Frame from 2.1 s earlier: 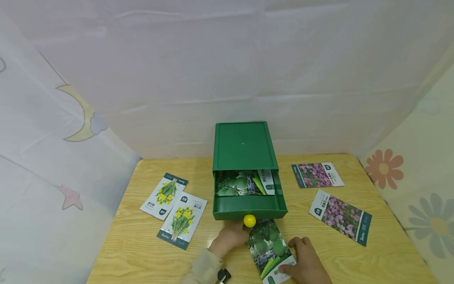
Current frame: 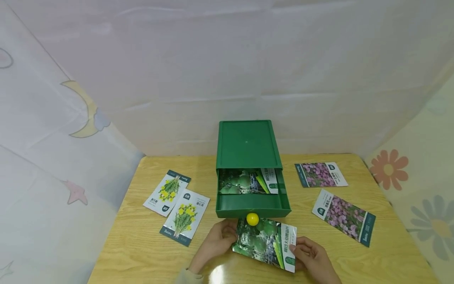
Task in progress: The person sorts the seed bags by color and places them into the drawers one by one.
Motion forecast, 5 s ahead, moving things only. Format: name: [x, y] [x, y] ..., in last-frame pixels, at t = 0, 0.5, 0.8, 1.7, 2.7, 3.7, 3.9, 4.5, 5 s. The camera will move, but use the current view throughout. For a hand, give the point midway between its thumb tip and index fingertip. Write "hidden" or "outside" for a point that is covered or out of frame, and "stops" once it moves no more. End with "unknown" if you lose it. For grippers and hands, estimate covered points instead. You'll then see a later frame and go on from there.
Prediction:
green gourd seed packet: [265, 243] [264, 246] [264, 247] [261, 251] [259, 255] [258, 256] [257, 255] [256, 246] [258, 231]
left hand: [242, 235] [241, 237] [240, 238] [233, 248] [228, 249] [226, 249] [225, 249] [223, 242] [224, 240]
right hand: [294, 247] [294, 247] [294, 247] [296, 251] [296, 250] [298, 254] [298, 253] [295, 243] [298, 229]

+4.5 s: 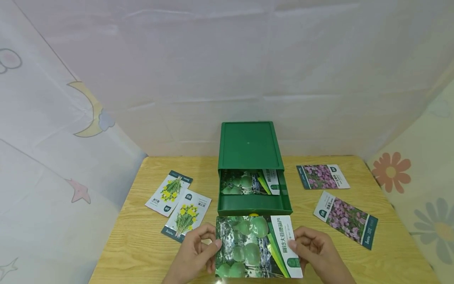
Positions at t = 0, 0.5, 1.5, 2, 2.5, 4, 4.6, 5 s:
green gourd seed packet: [258, 246] [259, 231] [257, 202] [255, 194] [255, 192] [253, 181] stops
left hand: [224, 242] [225, 239] [225, 219] [226, 210] [227, 207] [227, 195] [227, 192] [227, 191]
right hand: [296, 244] [299, 230] [297, 211] [296, 204] [296, 201] [292, 191] stops

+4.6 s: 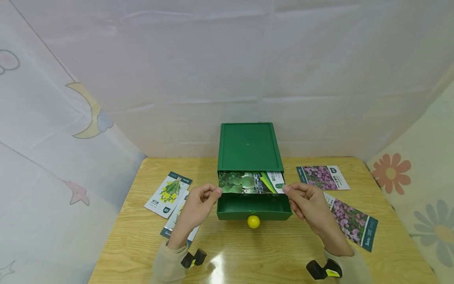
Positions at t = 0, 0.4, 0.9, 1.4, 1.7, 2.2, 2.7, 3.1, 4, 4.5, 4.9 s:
green top drawer with yellow knob: [253, 200] [253, 200] [253, 200] [253, 200] [253, 200] [253, 200] [255, 197] [255, 197] [254, 193] stops
left hand: [226, 194] [226, 192] [224, 194] [224, 197] [224, 191] [224, 167] [228, 166] unknown
right hand: [291, 191] [291, 190] [292, 191] [292, 192] [296, 197] [266, 227] [255, 222] [254, 216] [254, 210] [253, 206] [254, 204]

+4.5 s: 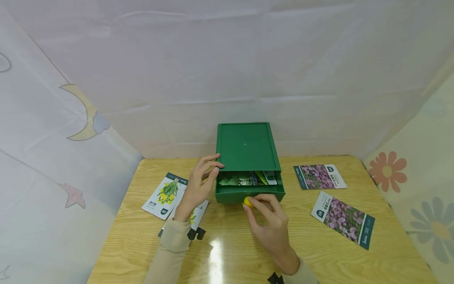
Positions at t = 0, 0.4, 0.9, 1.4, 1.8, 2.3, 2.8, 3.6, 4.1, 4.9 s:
green top drawer with yellow knob: [249, 189] [249, 188] [248, 186] [248, 184] [248, 183] [248, 182] [249, 179] [249, 175] [249, 173] [248, 171]
right hand: [251, 205] [251, 204] [251, 201] [250, 200] [250, 198] [249, 194] [249, 189] [250, 181] [250, 178] [248, 176]

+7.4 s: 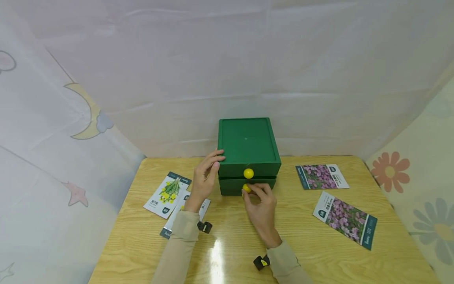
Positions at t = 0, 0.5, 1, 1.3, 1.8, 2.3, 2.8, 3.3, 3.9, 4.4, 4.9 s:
green middle drawer with yellow knob: [248, 185] [248, 186] [248, 188] [249, 189] [249, 191] [250, 194] [250, 197] [251, 199] stops
left hand: [225, 161] [225, 161] [225, 161] [225, 162] [225, 161] [225, 161] [225, 162] [225, 162] [225, 161] [226, 161] [218, 168]
right hand: [250, 191] [250, 194] [251, 199] [250, 201] [251, 206] [252, 212] [253, 218] [254, 223] [253, 228] [254, 232] [239, 244]

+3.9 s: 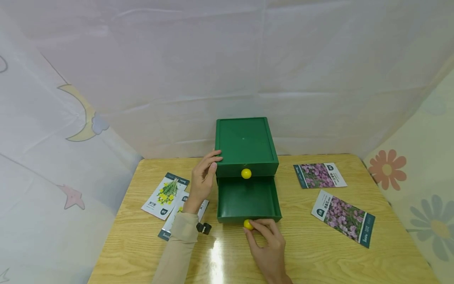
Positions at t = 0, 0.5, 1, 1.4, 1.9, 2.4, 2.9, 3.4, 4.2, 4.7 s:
yellow flower seed packet: [179, 210] [179, 210] [179, 210] [179, 210] [179, 210] [179, 210] [179, 210] [179, 210] [182, 222] [180, 224]
left hand: [223, 162] [223, 162] [215, 169] [200, 180] [179, 199] [170, 215] [164, 224] [168, 232] [170, 237] [167, 238]
right hand: [252, 229] [252, 232] [237, 245] [221, 249] [205, 246] [198, 236] [191, 225] [192, 214] [198, 209] [198, 209]

